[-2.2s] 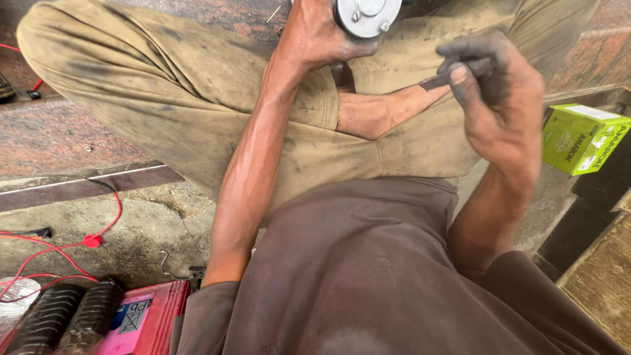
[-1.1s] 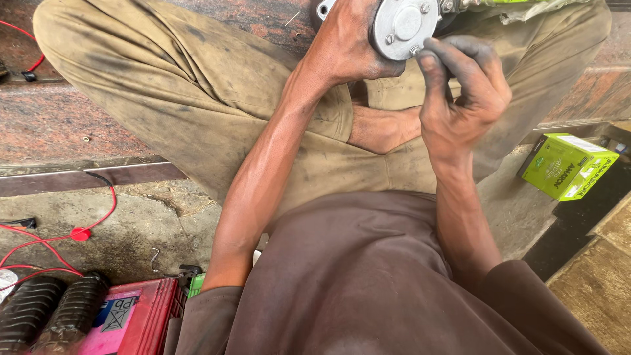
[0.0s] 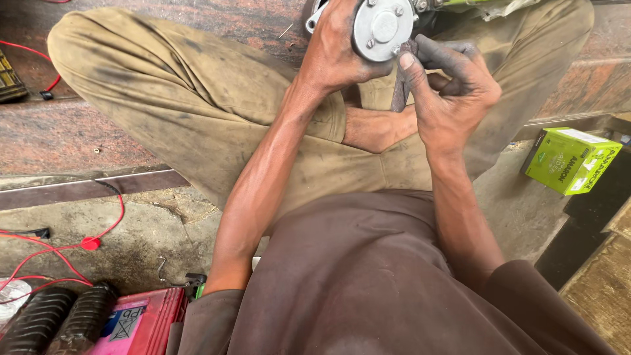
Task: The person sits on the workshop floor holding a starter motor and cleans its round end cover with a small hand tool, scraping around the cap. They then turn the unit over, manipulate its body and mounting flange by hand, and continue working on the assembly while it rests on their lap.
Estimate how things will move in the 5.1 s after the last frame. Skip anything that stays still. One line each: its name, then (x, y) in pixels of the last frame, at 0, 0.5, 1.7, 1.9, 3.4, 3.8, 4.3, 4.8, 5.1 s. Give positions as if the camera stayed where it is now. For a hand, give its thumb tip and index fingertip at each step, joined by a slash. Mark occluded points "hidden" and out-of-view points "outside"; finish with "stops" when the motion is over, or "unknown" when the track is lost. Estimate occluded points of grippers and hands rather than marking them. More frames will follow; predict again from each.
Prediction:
folded piece of dark sandpaper: (402, 79) (409, 78) (418, 62) (419, 74) (439, 76) (429, 87) (433, 87) (439, 86) (433, 79)
right hand: (406, 55)/(424, 33) (412, 43)/(426, 28) (408, 54)/(417, 40) (413, 68)/(422, 54) (425, 64)/(442, 46) (412, 74)/(416, 60) (407, 69)/(409, 58) (415, 76)/(422, 61) (410, 58)/(419, 49)

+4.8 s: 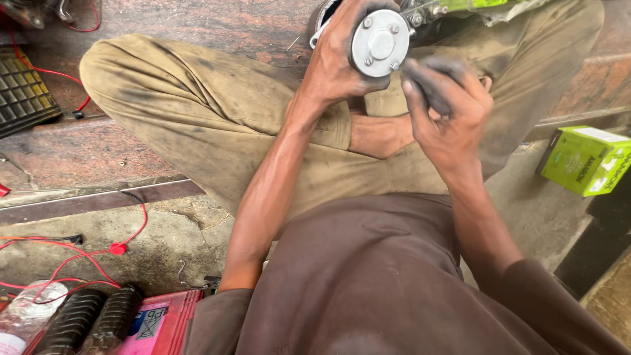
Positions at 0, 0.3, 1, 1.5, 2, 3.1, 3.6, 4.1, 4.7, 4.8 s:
folded piece of dark sandpaper: (434, 97) (427, 90) (432, 84) (429, 84) (428, 77) (426, 85) (425, 87) (462, 73) (430, 84) (427, 82)
left hand: (387, 72)/(387, 12) (393, 69)/(384, 7) (391, 68)/(382, 8) (391, 67)/(383, 5) (392, 62)/(383, 9) (400, 61)/(388, 3) (400, 61)/(387, 6) (395, 62)/(383, 5) stops
right hand: (411, 88)/(416, 74) (405, 71)/(412, 63) (404, 67)/(410, 57) (402, 62)/(410, 56) (401, 56)/(410, 51) (407, 63)/(414, 52) (408, 68)/(413, 52) (429, 59)/(434, 38) (410, 58)/(417, 47) (412, 61)/(418, 48)

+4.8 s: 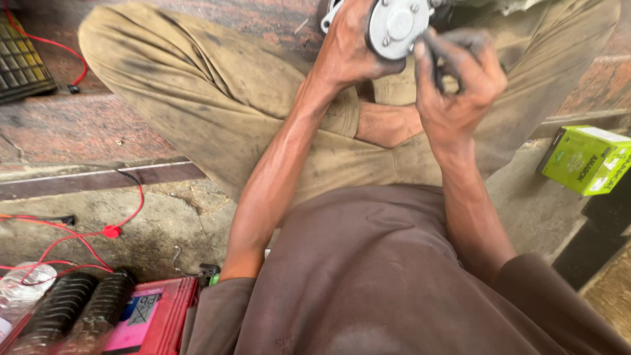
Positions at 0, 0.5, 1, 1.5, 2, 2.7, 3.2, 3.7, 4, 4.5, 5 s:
starter motor with silver end cap: (394, 25) (394, 20) (381, 26) (375, 12) (377, 8) (370, 4) outside (383, 5) (388, 11) (387, 14) (387, 17)
folded piece of dark sandpaper: (437, 71) (441, 80) (423, 76) (425, 53) (412, 56) (410, 48) (416, 38) (446, 55) (436, 67) (434, 58) (434, 66)
left hand: (404, 56)/(398, 3) (402, 55)/outside (386, 59)/outside (382, 50)/outside (385, 45)/outside (378, 39)/outside (382, 34)/outside (389, 45)/outside (396, 47)/outside (395, 54)/outside (393, 54)/outside
right hand: (422, 49)/(430, 36) (427, 58)/(434, 48) (411, 72)/(418, 57) (399, 45)/(403, 26) (396, 44)/(398, 28) (392, 40)/(399, 29) (394, 32)/(404, 19) (423, 40)/(427, 32) (418, 46)/(426, 37) (408, 45)/(417, 33) (414, 53)/(422, 42)

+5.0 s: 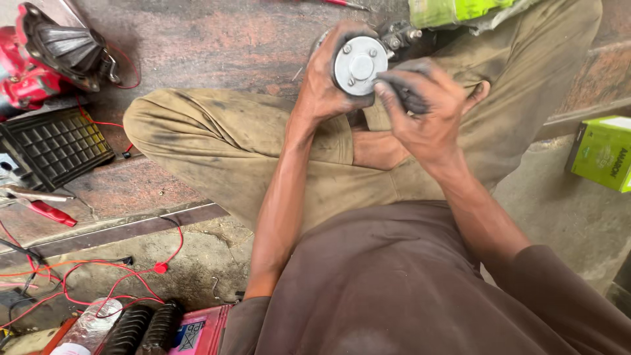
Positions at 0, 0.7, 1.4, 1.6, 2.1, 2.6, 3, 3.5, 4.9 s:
folded piece of dark sandpaper: (408, 98) (418, 98) (420, 67) (421, 76) (418, 78) (416, 76) (411, 81) (402, 62) (390, 62)
left hand: (375, 90)/(368, 37) (379, 95)/(372, 41) (379, 97)/(373, 40) (377, 91)/(370, 36) (380, 94)/(369, 37) (382, 90)/(372, 36) (376, 86)/(381, 28) (376, 88)/(379, 31) (378, 94)/(375, 37)
right hand: (388, 90)/(392, 80) (391, 84)/(396, 69) (393, 69)/(401, 61) (394, 58)/(405, 55) (393, 55)/(403, 55) (396, 58)/(418, 49) (384, 62)/(391, 56) (367, 60)/(370, 48) (368, 42)/(372, 33)

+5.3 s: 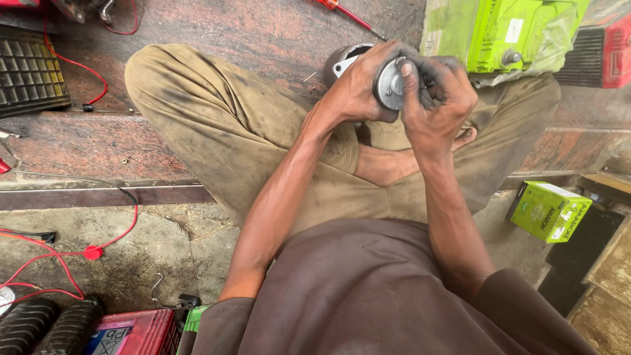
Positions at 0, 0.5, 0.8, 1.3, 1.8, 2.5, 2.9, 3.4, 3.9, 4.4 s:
starter motor with silver end cap: (385, 80) (384, 81) (384, 81) (385, 78) (386, 78) (353, 63) (378, 68) (389, 75) (382, 74) (378, 70)
folded piece of dark sandpaper: (424, 91) (427, 90) (422, 87) (425, 81) (440, 140) (434, 99) (435, 59) (398, 84) (404, 79) (407, 65)
left hand: (398, 108)/(414, 61) (394, 113)/(413, 62) (394, 115)/(413, 63) (391, 110)/(410, 60) (385, 108)/(398, 57) (351, 86)/(366, 44) (372, 110)/(389, 33) (388, 103)/(407, 56) (387, 105)/(406, 55) (378, 106)/(391, 42)
right hand: (407, 68)/(415, 60) (408, 64)/(415, 57) (406, 70)/(413, 64) (401, 70)/(410, 60) (424, 121)/(428, 111) (430, 109)/(439, 88) (420, 61)/(432, 40) (396, 84)/(404, 70) (392, 78)/(404, 70) (393, 69)/(405, 55)

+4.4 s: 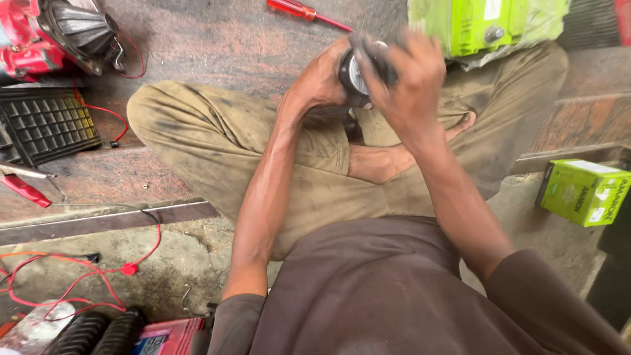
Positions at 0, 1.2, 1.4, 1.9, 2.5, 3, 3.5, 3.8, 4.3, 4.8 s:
starter motor with silver end cap: (362, 72) (375, 70) (377, 72) (372, 72) (377, 69) (376, 70) (367, 67) (365, 70) (355, 75) (350, 75)
folded piece of dark sandpaper: (379, 64) (376, 105) (375, 106) (379, 99) (385, 87) (384, 86) (394, 63) (390, 101) (386, 89) (381, 81)
left hand: (369, 106)/(369, 43) (391, 92)/(381, 44) (385, 99)/(388, 48) (384, 86)/(371, 48) (388, 80)/(378, 44) (387, 87)/(375, 47) (383, 83)/(368, 39) (379, 90)/(363, 44) (355, 127)/(370, 22) (343, 119)/(380, 19)
right hand: (367, 69)/(374, 55) (362, 93)/(371, 91) (374, 114)/(378, 105) (368, 91)/(375, 82) (374, 70)/(384, 67) (370, 72)/(383, 73) (374, 61)/(384, 53) (381, 86)/(387, 78) (370, 81)/(376, 70) (368, 83)/(372, 75)

